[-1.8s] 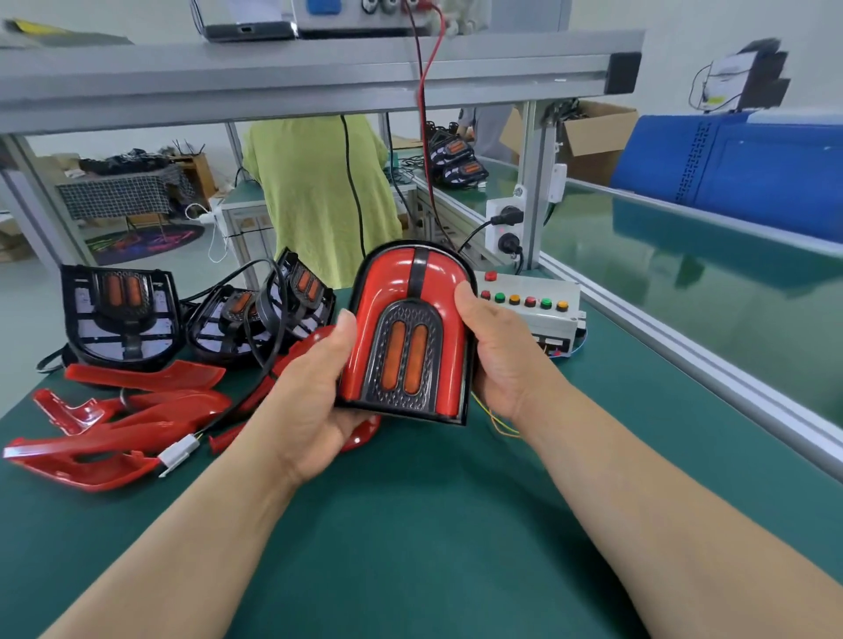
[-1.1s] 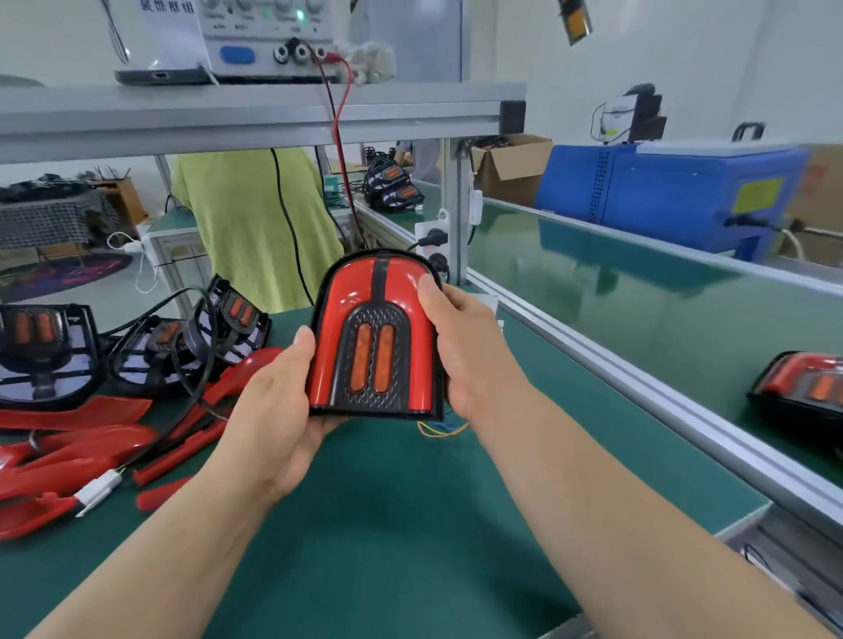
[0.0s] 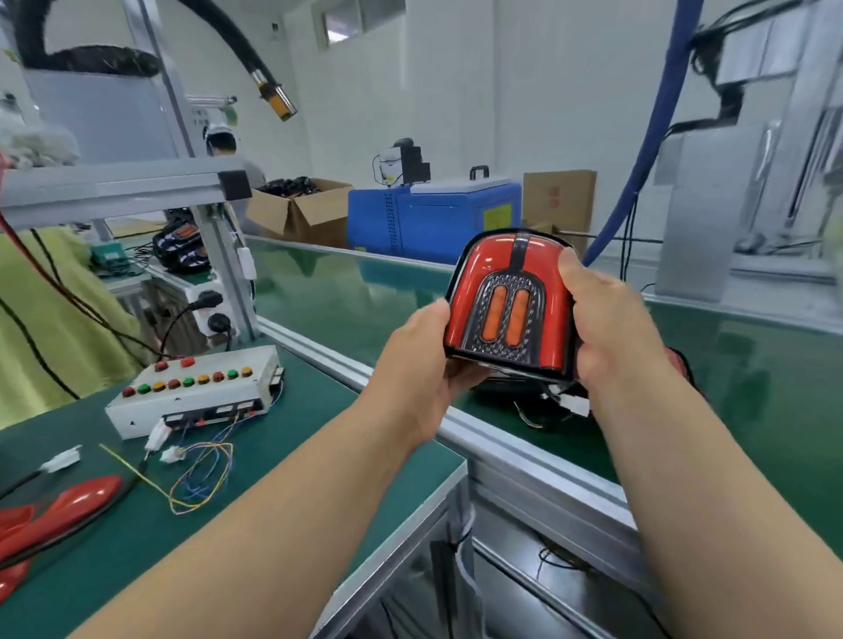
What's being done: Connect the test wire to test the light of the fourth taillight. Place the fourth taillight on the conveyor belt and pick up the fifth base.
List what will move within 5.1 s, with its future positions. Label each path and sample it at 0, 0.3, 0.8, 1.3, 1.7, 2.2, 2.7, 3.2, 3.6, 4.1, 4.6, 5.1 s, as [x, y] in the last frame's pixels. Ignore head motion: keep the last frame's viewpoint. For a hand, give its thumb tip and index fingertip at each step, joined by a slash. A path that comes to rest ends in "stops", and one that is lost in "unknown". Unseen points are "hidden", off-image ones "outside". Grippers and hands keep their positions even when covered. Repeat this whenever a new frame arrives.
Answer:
assembled red and black taillight: [511, 306] [648, 302] [751, 354] [756, 393] [746, 407] [740, 398] [762, 427] hidden hidden hidden hidden hidden
left hand: [453, 308]/[485, 315] [569, 319]/[596, 323] [660, 366]/[699, 354] [675, 407]/[712, 395] [683, 402]/[678, 395] [597, 384]/[616, 403] [387, 350]/[415, 355] [130, 396]/[151, 389] outside outside outside outside
right hand: [555, 245]/[540, 263] [694, 244]/[674, 265] [789, 304]/[759, 326] [790, 355]/[774, 379] [796, 388]/[806, 373] [801, 381]/[809, 345] [514, 298]/[497, 284] [204, 362]/[185, 360] [34, 444]/[12, 431] outside [5, 516]/outside [2, 516]/outside

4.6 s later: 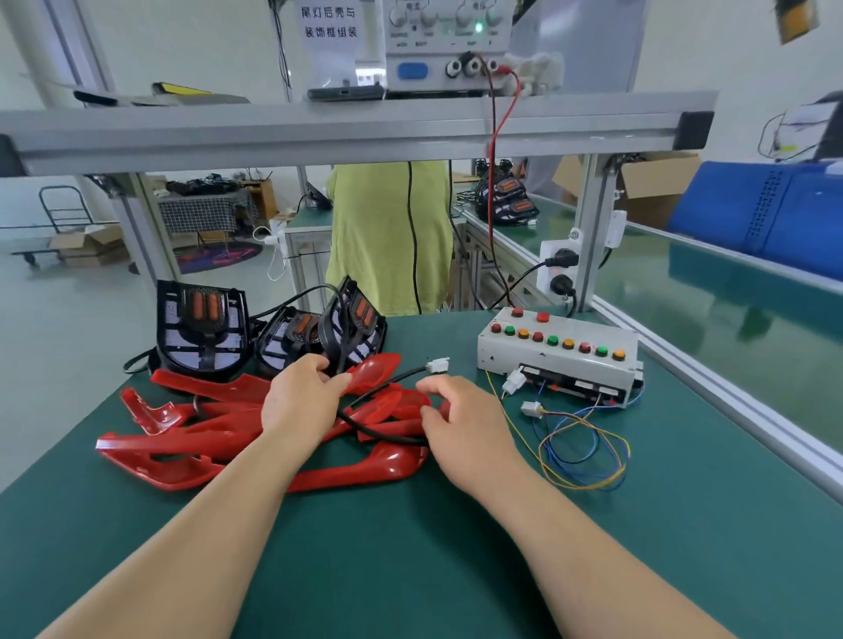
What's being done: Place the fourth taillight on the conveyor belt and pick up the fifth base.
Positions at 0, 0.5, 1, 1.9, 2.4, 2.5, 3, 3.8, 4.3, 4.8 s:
black taillight base with cable: [203, 329] [200, 311] [202, 328] [198, 295] [196, 276] [213, 271] [299, 284] [410, 351] [408, 366] [429, 348]
left hand: [345, 370]/[324, 357] [225, 329]/[212, 295] [162, 371]/[135, 353] unknown
right hand: [428, 404]/[413, 381] [427, 404]/[412, 388] [426, 406]/[411, 388] [416, 410]/[403, 390] [417, 408]/[402, 391] [418, 408]/[403, 391] [419, 405]/[404, 390] [423, 353]/[395, 350] [433, 358]/[408, 360] [441, 353]/[421, 350]

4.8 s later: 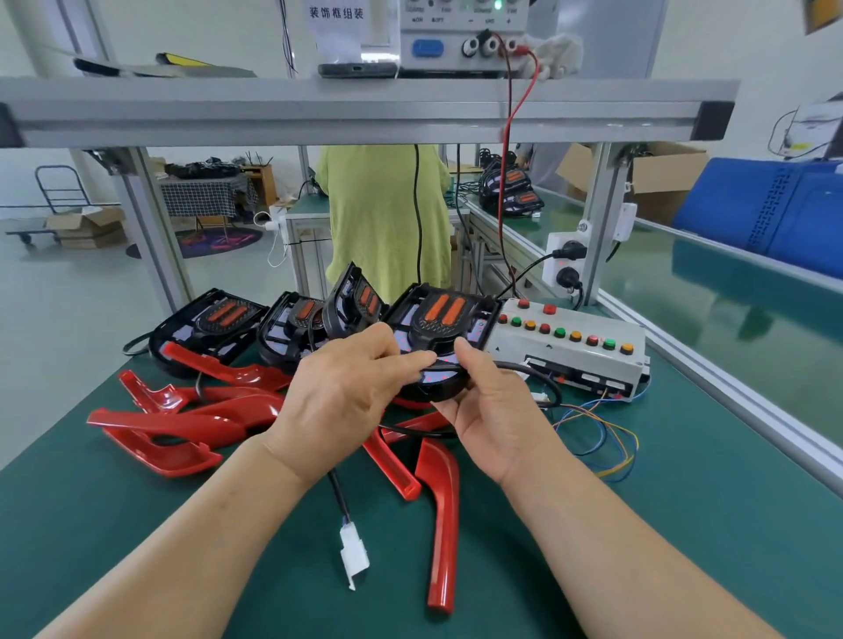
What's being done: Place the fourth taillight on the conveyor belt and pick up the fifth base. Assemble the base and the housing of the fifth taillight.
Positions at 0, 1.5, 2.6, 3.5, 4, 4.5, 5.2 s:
black taillight base with cable: [437, 336] [421, 393] [413, 363] [469, 336] [468, 342] [460, 362] [410, 415]
curved red lens cover: [444, 516] [444, 516] [444, 516] [444, 516] [442, 540] [322, 465] [272, 383]
left hand: [409, 370]/[430, 351] [333, 328]/[402, 397] [342, 342]/[388, 354] [364, 400]/[367, 426] [473, 518]/[414, 494] [333, 480]/[308, 472] [280, 399]/[286, 390]
right hand: [450, 342]/[429, 338] [465, 357]/[429, 378] [499, 325]/[454, 334] [516, 344]/[458, 321] [512, 348]/[464, 332] [543, 315]/[467, 339] [491, 367]/[456, 378]

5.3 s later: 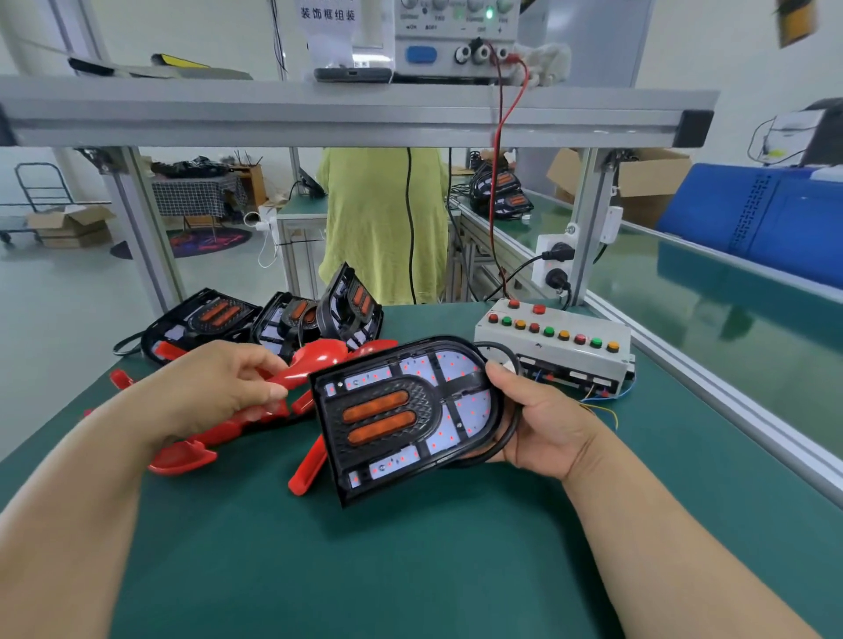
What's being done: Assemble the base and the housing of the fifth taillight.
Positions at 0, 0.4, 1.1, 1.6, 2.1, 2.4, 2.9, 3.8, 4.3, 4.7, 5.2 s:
black taillight base with cable: [406, 414] [414, 429] [420, 429] [425, 429] [423, 429] [428, 431] [432, 433] [437, 435] [429, 443] stops
curved red lens cover: [279, 382] [349, 355] [449, 447] [447, 457] [441, 460] [447, 464] [459, 470] [457, 475] [438, 483] stops
left hand: [284, 392]/[293, 384] [346, 365]/[362, 351] [433, 476]/[453, 432] [429, 467]/[452, 429] [424, 477]/[449, 437] [423, 492]/[448, 451] [430, 500]/[454, 461] [433, 498]/[458, 461] [345, 402]/[332, 444] [369, 495]/[372, 483] [373, 502]/[368, 493]
right hand: [484, 365]/[448, 380] [487, 371]/[451, 383] [489, 407]/[479, 409] [512, 383]/[524, 361] [502, 396]/[506, 434] [495, 415]/[483, 431] [499, 413]/[493, 427] [479, 450]/[469, 425] [475, 462]/[462, 426] [482, 464]/[465, 428] [481, 465]/[461, 434]

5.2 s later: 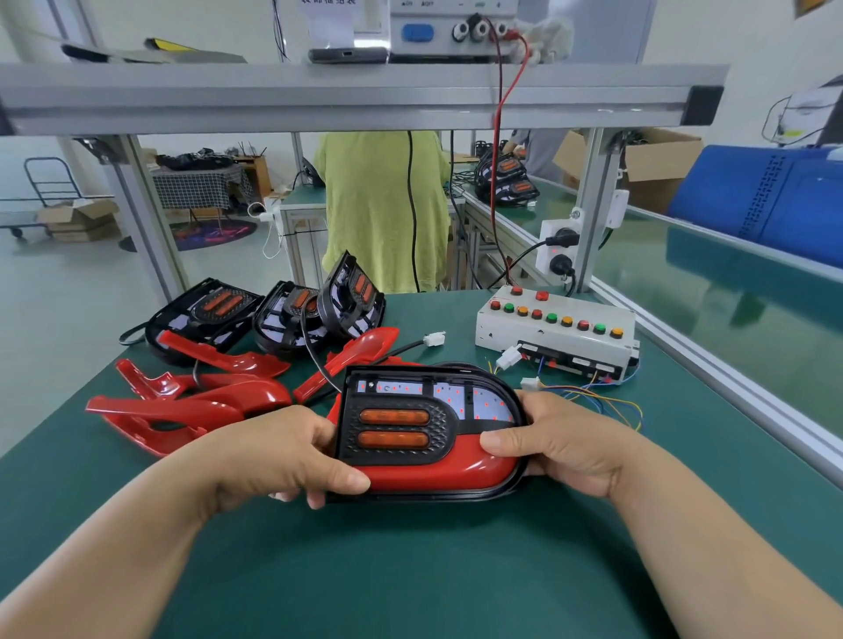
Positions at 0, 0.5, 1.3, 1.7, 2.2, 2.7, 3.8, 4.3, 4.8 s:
curved red lens cover: [167, 410] [167, 410] [167, 410] [167, 410] [167, 410] [167, 410] [167, 406] [209, 392] [229, 369]
left hand: [371, 485]/[367, 478] [372, 476]/[368, 479] [378, 474]/[368, 474] [375, 477]/[355, 476] [354, 476]/[344, 490] [351, 478]/[340, 493] [220, 386]/[228, 378] [240, 397]/[243, 372] [260, 369]/[255, 347]
right hand: [480, 450]/[460, 420] [476, 447]/[461, 415] [478, 440]/[463, 406] [476, 441]/[458, 404] [476, 438]/[460, 407] [476, 438]/[457, 407] [470, 450]/[457, 403] [499, 387]/[465, 400] [498, 386]/[463, 398]

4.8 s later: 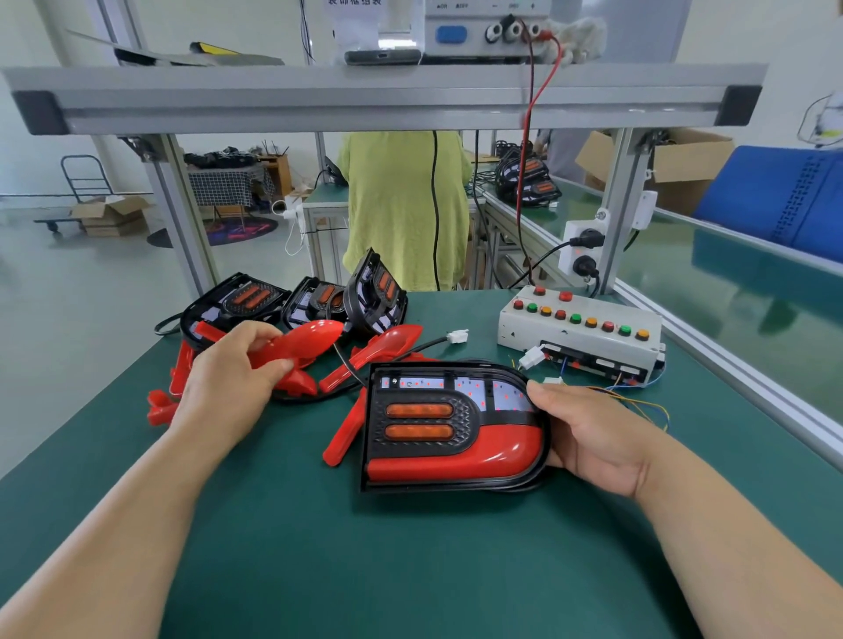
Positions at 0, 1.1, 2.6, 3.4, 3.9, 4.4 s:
curved red lens cover: [263, 358] [306, 329] [447, 374] stops
left hand: [290, 361]/[286, 339] [304, 342]/[307, 299] [415, 372]/[428, 352] stops
right hand: [523, 384]/[488, 395] [517, 383]/[487, 394] [523, 364]/[479, 380] [482, 376]/[468, 382] [514, 354]/[474, 377] [516, 362]/[481, 383]

